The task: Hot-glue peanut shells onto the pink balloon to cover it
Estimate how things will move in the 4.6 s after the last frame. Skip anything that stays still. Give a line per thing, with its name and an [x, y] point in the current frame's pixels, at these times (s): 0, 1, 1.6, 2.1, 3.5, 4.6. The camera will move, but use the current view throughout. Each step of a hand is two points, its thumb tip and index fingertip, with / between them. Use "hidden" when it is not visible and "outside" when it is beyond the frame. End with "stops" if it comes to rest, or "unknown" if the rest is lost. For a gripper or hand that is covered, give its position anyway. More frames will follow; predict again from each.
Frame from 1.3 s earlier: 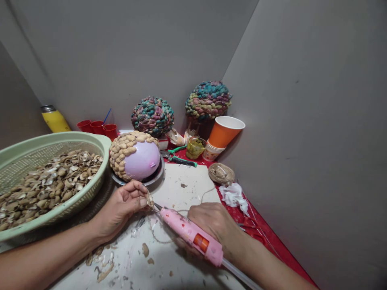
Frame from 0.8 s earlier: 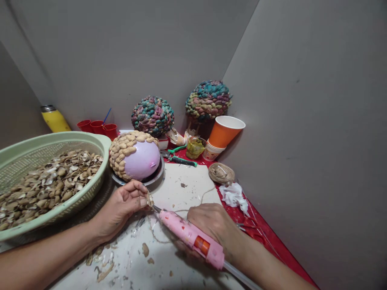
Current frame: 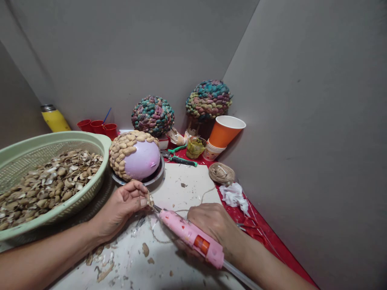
pink hot glue gun: [189, 236] [194, 188] [188, 195] stops
peanut shell: [150, 200] [151, 208] [146, 215] [134, 193] [139, 140] [129, 142]
left hand: [151, 201]/[146, 194] [152, 209]/[147, 201] [148, 221]/[143, 205] [131, 199]/[126, 189] [128, 155]/[138, 158] [131, 140]/[134, 140]
right hand: [178, 238]/[194, 238] [195, 195]/[200, 195] [191, 177]/[190, 172] [143, 126]/[139, 123] [141, 138]/[142, 137] [142, 140]/[142, 138]

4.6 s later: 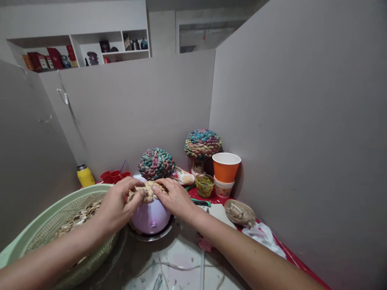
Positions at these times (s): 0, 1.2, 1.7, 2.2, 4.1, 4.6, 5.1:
left hand: [144, 190]/[146, 190] [148, 187]/[153, 188] [148, 187]/[153, 187] [148, 187]/[153, 184] outside outside [142, 244]/[146, 244]
right hand: [153, 187]/[154, 185] [150, 204]/[145, 204] [150, 205]/[145, 205] [154, 216]/[147, 214] unknown

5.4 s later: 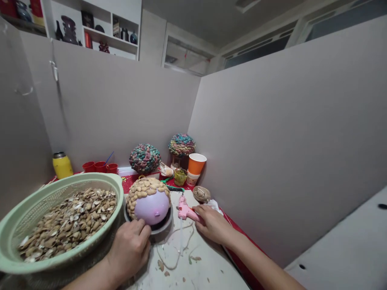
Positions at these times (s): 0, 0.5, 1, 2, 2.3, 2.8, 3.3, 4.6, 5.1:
pink hot glue gun: [185, 210] [183, 209] [219, 186] [194, 195] [194, 195] [194, 195] [193, 195] hidden [187, 198]
shell-covered pink balloon: [148, 202] [153, 205] [154, 206] stops
round metal dish: [153, 225] [155, 229] [154, 230] [156, 235] stops
left hand: [143, 235]/[147, 239] [145, 237]/[148, 243] [143, 238]/[147, 245] [157, 232]/[160, 232] [111, 185]/[107, 195] [97, 204]/[102, 203] [101, 193]/[98, 192] [98, 207]/[100, 208] [98, 201]/[99, 204]
right hand: [196, 219]/[191, 211] [194, 219]/[185, 207] [206, 192]/[203, 188] [184, 195]/[182, 205] [184, 195]/[181, 206] unknown

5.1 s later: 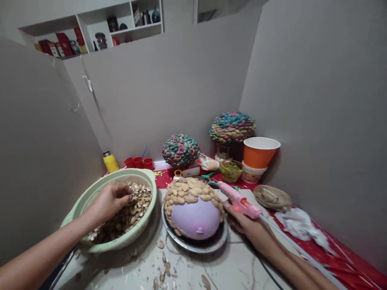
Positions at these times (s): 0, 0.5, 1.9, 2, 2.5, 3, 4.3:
peanut shell: [131, 194] [138, 189] [205, 194] [206, 194] [204, 197] [217, 212] [205, 196]
left hand: [130, 198]/[132, 200] [140, 193]/[140, 190] [203, 198]/[205, 200] [204, 195]/[205, 197] [200, 199]/[203, 202] [209, 221]/[218, 216] [200, 201]/[207, 198]

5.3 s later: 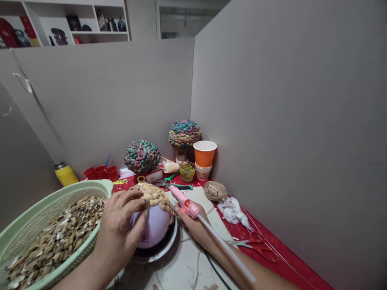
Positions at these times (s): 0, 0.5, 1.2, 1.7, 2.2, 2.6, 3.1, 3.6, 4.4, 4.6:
pink hot glue gun: [184, 203] [184, 203] [184, 202] [203, 193] [185, 255] [188, 256] [185, 250] [181, 257] stops
peanut shell: [147, 205] [134, 203] hidden hidden [156, 275] [157, 271] [155, 264] stops
left hand: [143, 210]/[149, 204] [131, 211]/[134, 199] [145, 209]/[145, 210] unknown
right hand: [176, 206]/[183, 215] [176, 205]/[182, 214] [176, 205]/[184, 215] [187, 194]/[187, 204] [158, 270]/[158, 253] [158, 265]/[159, 263] [162, 256]/[165, 264] [162, 265]/[172, 270] stops

